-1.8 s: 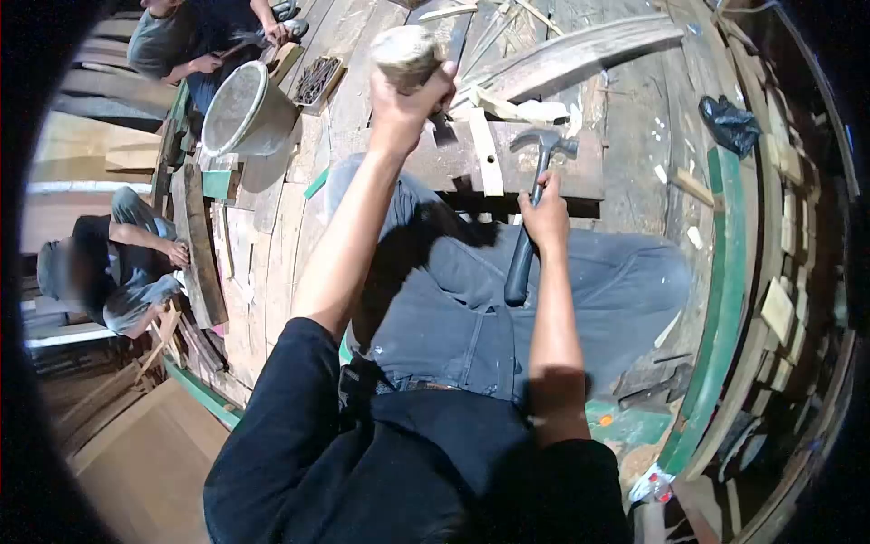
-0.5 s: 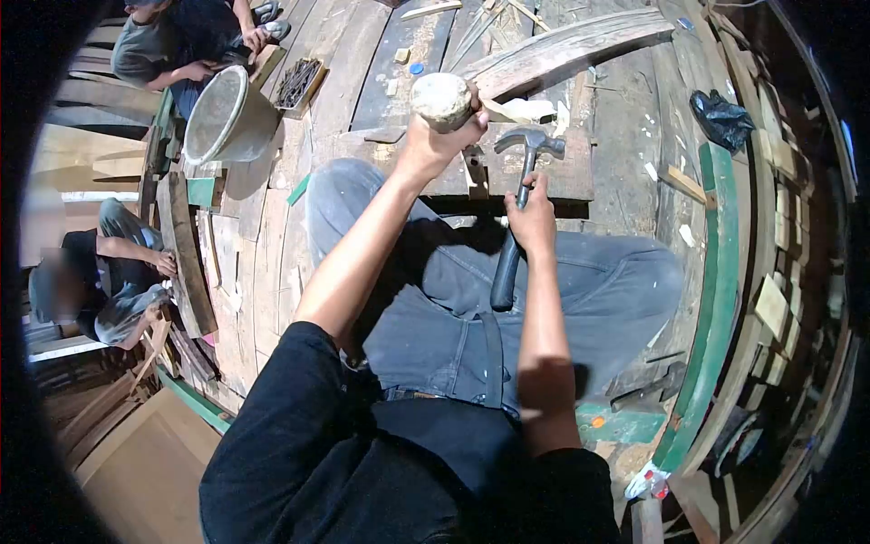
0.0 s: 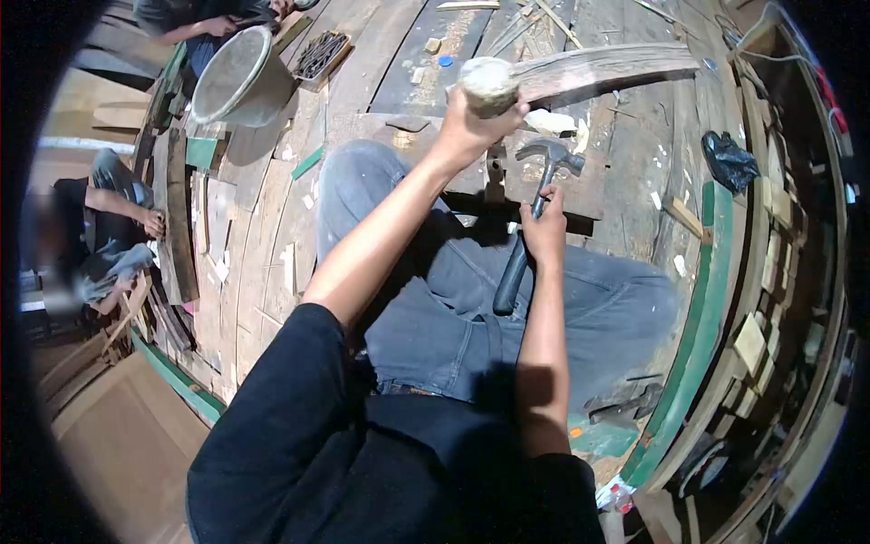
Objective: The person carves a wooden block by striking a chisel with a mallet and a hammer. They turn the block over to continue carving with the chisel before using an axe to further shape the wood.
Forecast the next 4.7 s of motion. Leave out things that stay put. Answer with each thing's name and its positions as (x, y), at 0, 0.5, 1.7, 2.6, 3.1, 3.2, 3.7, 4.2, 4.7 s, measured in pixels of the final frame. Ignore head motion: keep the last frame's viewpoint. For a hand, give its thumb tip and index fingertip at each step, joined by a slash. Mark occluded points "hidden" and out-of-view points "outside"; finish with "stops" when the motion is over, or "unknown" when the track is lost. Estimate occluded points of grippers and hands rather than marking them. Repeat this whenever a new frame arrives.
wooden-handled chisel: (489, 95) (479, 95) (507, 109) (504, 108) (492, 103) (495, 104) (498, 109) (497, 112) (501, 119)
black-handled claw hammer: (533, 220) (533, 225) (567, 283) hidden hidden hidden (192, 154) (254, 229) (284, 237)
left hand: (525, 108)/(515, 96) (517, 108)/(507, 100) (533, 131)/(530, 112) (527, 138)/(524, 95) (519, 127)/(513, 99) (521, 130)/(515, 90) (524, 132)/(515, 95) (524, 138)/(524, 99) (524, 148)/(520, 107)
right hand: (526, 202)/(546, 193) (526, 202)/(547, 193) (635, 232)/(617, 246) unknown

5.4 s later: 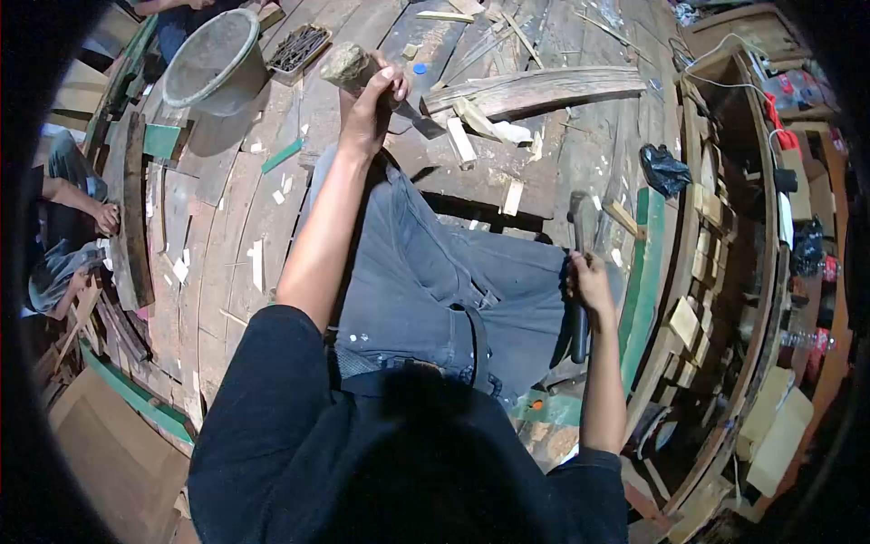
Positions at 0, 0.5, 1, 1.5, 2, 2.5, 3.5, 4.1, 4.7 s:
wooden-handled chisel: (381, 91) (387, 99) (387, 96) (385, 96) (386, 96) (390, 98) (387, 95) (399, 100) (487, 142)
black-handled claw hammer: (580, 275) (512, 256) stops
pale wooden block: (461, 140) (461, 140) (481, 143) (461, 149) (452, 161) (452, 161) (463, 155) (464, 169) (464, 169)
pale split wood piece: (513, 199) (513, 199) (513, 199) (513, 199) (517, 191) (523, 185) (532, 162) stops
left hand: (390, 72)/(386, 66) (395, 75)/(393, 76) (393, 74)/(391, 72) (395, 73)/(391, 70) (395, 74)/(393, 71) (395, 74)/(392, 74) (395, 73)/(393, 70) (427, 94)/(420, 91) (512, 153)/(506, 145)
right hand: (573, 251)/(571, 263) (502, 175)/(511, 166) (497, 152)/(476, 150) (480, 156)/(468, 151) (517, 189)/(534, 177) (538, 194)/(528, 169) (469, 161)/(469, 160) (510, 197)/(513, 194) (522, 200)/(521, 199)

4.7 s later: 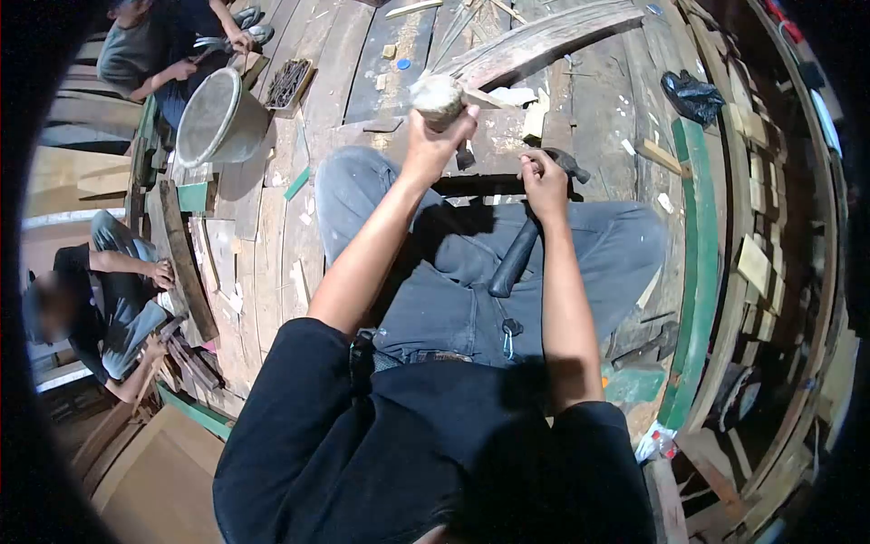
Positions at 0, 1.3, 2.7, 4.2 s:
wooden-handled chisel: (442, 109) (367, 81) (422, 114) (432, 123)
black-handled claw hammer: (530, 228) (530, 228) (530, 228) (532, 190)
pale wooden block: (464, 154) (466, 133) (477, 124) hidden
left hand: (473, 111)/(464, 105) (373, 55)/(366, 55) (461, 108)/(447, 87) (453, 127)/(444, 113)
right hand: (524, 159)/(525, 159) (474, 138)/(477, 121) (478, 126)/(486, 103) (542, 201)/(562, 145)

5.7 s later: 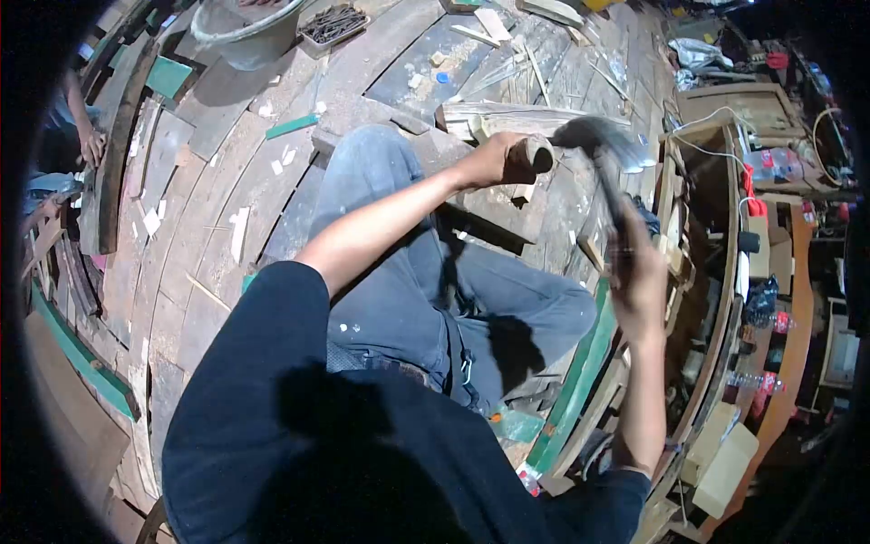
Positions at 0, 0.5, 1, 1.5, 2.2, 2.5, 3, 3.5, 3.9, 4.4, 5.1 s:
wooden-handled chisel: (527, 159) (513, 165) (474, 125) (455, 111) (466, 129) (464, 129) (465, 119) (426, 116) (469, 127) (393, 111) (405, 114)
black-handled claw hammer: (621, 224) (626, 224) (583, 270) (567, 306) (543, 221) stops
pale wooden block: hidden (480, 294) (480, 294) (480, 294) (506, 246) (488, 205) (487, 198) (486, 190) (497, 196) (500, 190) (497, 201)
left hand: (534, 179)/(541, 150) (518, 189)/(527, 155) (504, 139)/(496, 129) (482, 108)/(474, 104) (499, 131)/(489, 127) (498, 132)/(488, 117) (492, 112)/(482, 100) (424, 85)/(396, 73) (492, 112)/(480, 88) (392, 89)/(366, 85) (493, 220)/(501, 188)
right hand: (625, 239)/(636, 202) (618, 238)/(635, 205) (584, 278)/(595, 264) (538, 290)/(546, 274) (507, 259)/(523, 241) (494, 208)/(502, 199) (490, 204)/(501, 191) (493, 194)/(507, 186) (500, 196)/(512, 194) (502, 194)/(522, 187) (583, 309)/(586, 306)

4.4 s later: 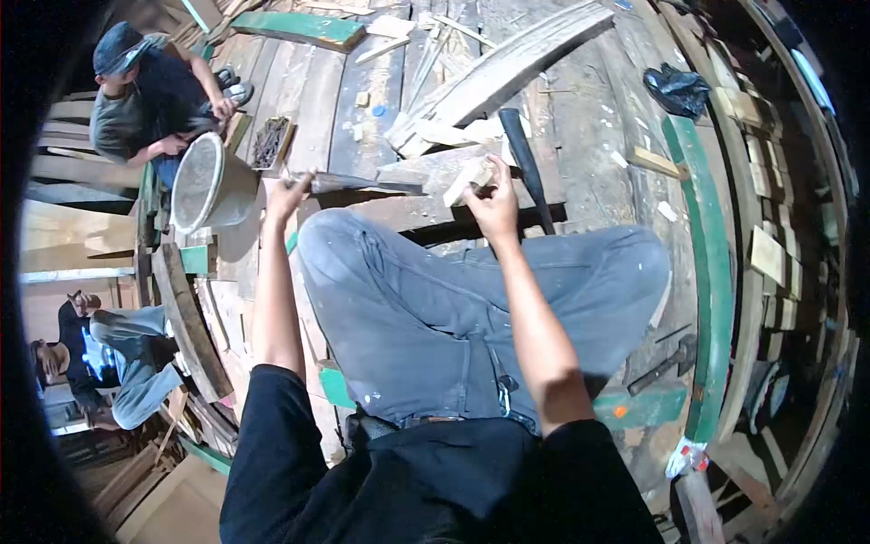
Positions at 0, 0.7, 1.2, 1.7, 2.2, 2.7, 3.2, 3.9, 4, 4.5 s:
short-handled axe: (663, 367) (663, 367) (684, 392) (713, 432) (752, 498) (588, 302) (492, 220) (500, 200) (512, 190) (509, 185)
pale wooden block: (468, 181) (424, 214) (246, 361) (230, 373) (281, 312) (426, 181) (448, 179) stops
left hand: (313, 173)/(303, 181) (422, 242)/(418, 199) (252, 390)/(246, 361) (223, 393)/(229, 362) (285, 345)/(273, 299) (415, 192)/(411, 176) (439, 189)/(433, 175) stops
right hand: (465, 185)/(486, 161) (618, 273)/(626, 263) (654, 350)/(669, 350) (611, 334)/(627, 314) (741, 494)/(739, 460) (585, 309)/(566, 315) (478, 211)/(478, 229) (487, 200)/(489, 219) (491, 194)/(491, 212) (488, 192)/(493, 213)

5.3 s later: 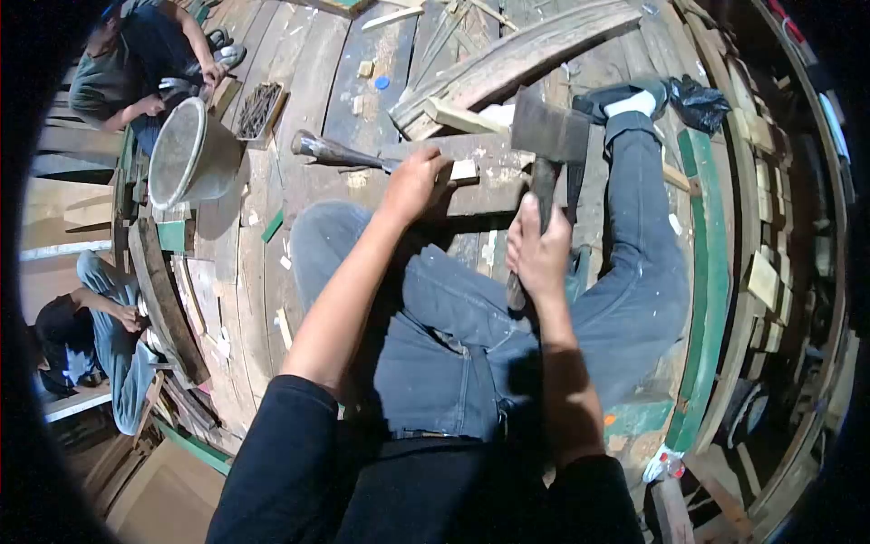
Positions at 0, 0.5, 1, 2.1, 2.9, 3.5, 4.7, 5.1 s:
short-handled axe: (541, 190) (540, 184) (525, 210) (508, 221) (504, 214) (514, 210) (518, 215) (505, 205)
left hand: (447, 182)/(449, 161) (442, 180)/(449, 163) (447, 190)/(451, 167) (445, 182)/(441, 174) stops
right hand: (527, 196)/(521, 221) (517, 197)/(519, 219) (517, 204)/(513, 226) (497, 212)/(500, 232) (501, 204)/(504, 225) (504, 207)/(503, 225) (509, 212)/(510, 233) (491, 219)/(490, 227)

